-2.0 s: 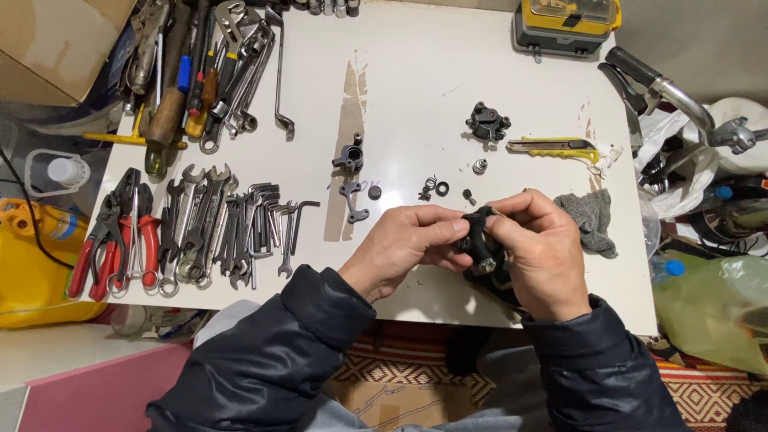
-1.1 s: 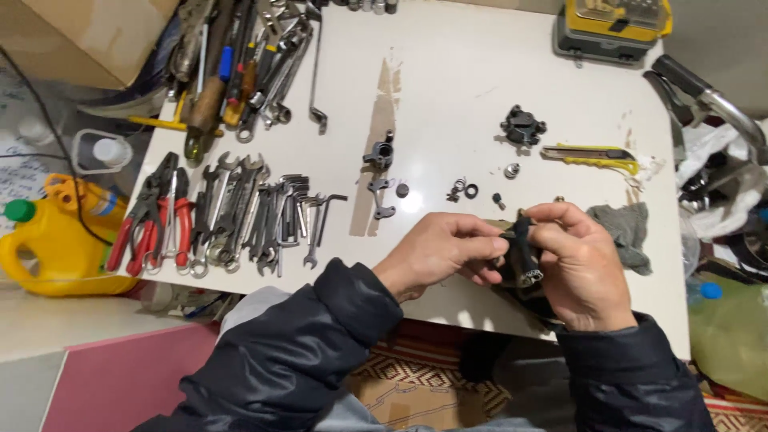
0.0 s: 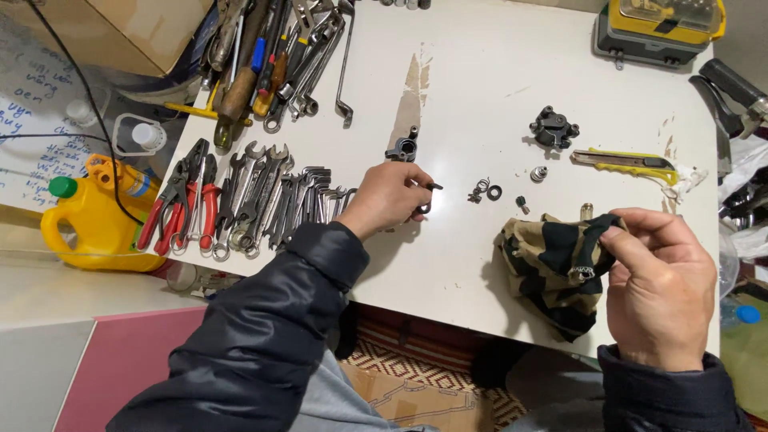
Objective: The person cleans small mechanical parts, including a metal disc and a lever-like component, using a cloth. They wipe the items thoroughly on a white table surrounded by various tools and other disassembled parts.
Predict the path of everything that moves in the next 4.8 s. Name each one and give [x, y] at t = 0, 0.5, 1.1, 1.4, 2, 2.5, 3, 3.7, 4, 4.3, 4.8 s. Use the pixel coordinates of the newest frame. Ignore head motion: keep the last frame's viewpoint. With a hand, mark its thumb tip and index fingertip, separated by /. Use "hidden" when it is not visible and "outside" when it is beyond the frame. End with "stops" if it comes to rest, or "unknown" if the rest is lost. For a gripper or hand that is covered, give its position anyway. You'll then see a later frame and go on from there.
black and tan striped cloth: [556, 269] [603, 257] [624, 261] [628, 261] [632, 263] [629, 259] [613, 261] [547, 275] [543, 273] stops
small metal lever arm: [427, 190] [457, 175] [459, 171] stops
black metal ring disc: [494, 192] [494, 192] [494, 192] [494, 192] [494, 192] [507, 188] [521, 183] [549, 226] [550, 228] [549, 229] [544, 230]
left hand: [423, 195]/[433, 193] [445, 176]/[448, 174] [443, 173]/[438, 175] [442, 173]/[434, 175] [491, 196]/[486, 191] [469, 197]/[476, 201] [518, 179]/[514, 190] [538, 223]/[538, 227] [537, 223]/[536, 233] stops
right hand: [604, 229]/[620, 211] [719, 233]/[743, 216] [765, 239]/outside outside outside outside [704, 231]/[730, 211] [544, 238]/[552, 214] [542, 241]/[549, 214] [541, 243]/[546, 215] [538, 245]/[544, 218]

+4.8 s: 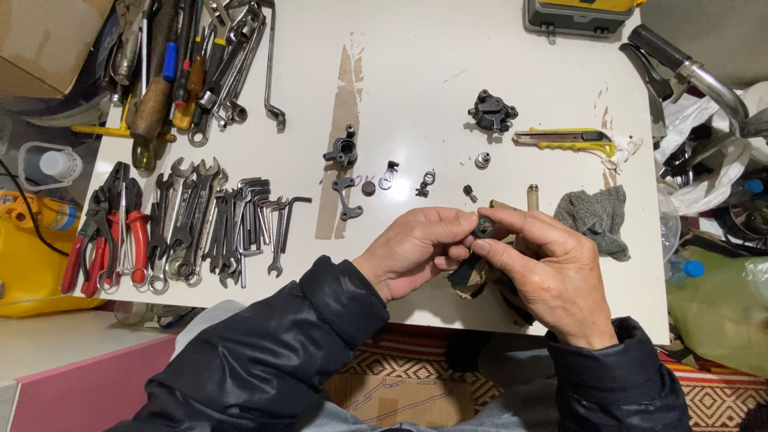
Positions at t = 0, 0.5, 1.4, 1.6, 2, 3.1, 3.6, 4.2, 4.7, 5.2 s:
black and tan striped cloth: [481, 274] [480, 273] [497, 255] [501, 254] [501, 256] [497, 254] [496, 252] [493, 252] [499, 247] [493, 246]
black metal ring disc: [484, 227] [484, 225] hidden hidden hidden hidden hidden [395, 183] stops
small dark bolt: [422, 191] [422, 191] [422, 191] [422, 191] [422, 191] hidden hidden hidden [484, 235] [472, 238]
left hand: [475, 219]/[475, 233] [475, 218]/[483, 228] [397, 183]/[391, 188] [378, 190]/[389, 193] [372, 193]/[390, 190] [417, 194]/[415, 202] [398, 201]/[411, 202] [430, 201]/[428, 207] [477, 228]/[477, 230] [467, 233]/[469, 236]
right hand: [478, 244]/[482, 214] [479, 242]/[482, 214] [521, 257]/[514, 240] [527, 252]/[517, 232] [526, 258]/[511, 236] [518, 261]/[512, 245] [514, 260]/[510, 244] [515, 252]/[506, 235] [495, 243]/[483, 221] [478, 243]/[468, 230]

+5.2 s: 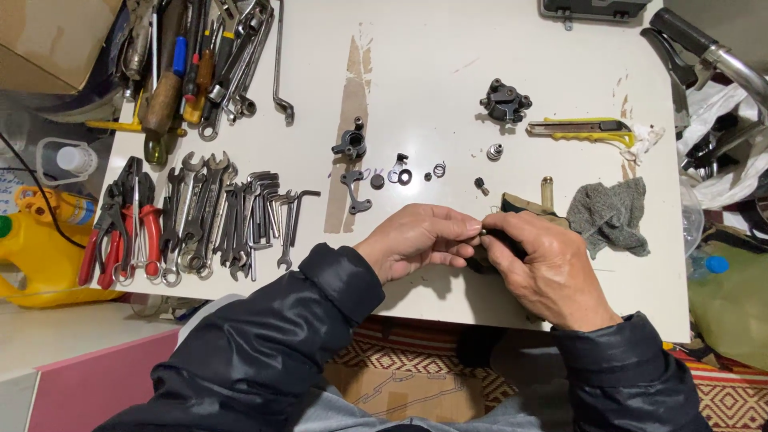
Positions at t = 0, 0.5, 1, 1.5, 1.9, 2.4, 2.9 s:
black and tan striped cloth: [504, 240] [502, 235] [497, 236] [496, 238] [489, 237] [489, 237] [496, 237]
left hand: [477, 227]/[479, 230] [470, 225]/[470, 226] [469, 224]/[468, 220] [461, 217]/[468, 216] [430, 202]/[433, 195] [418, 192]/[423, 189] [480, 225]/[483, 215]

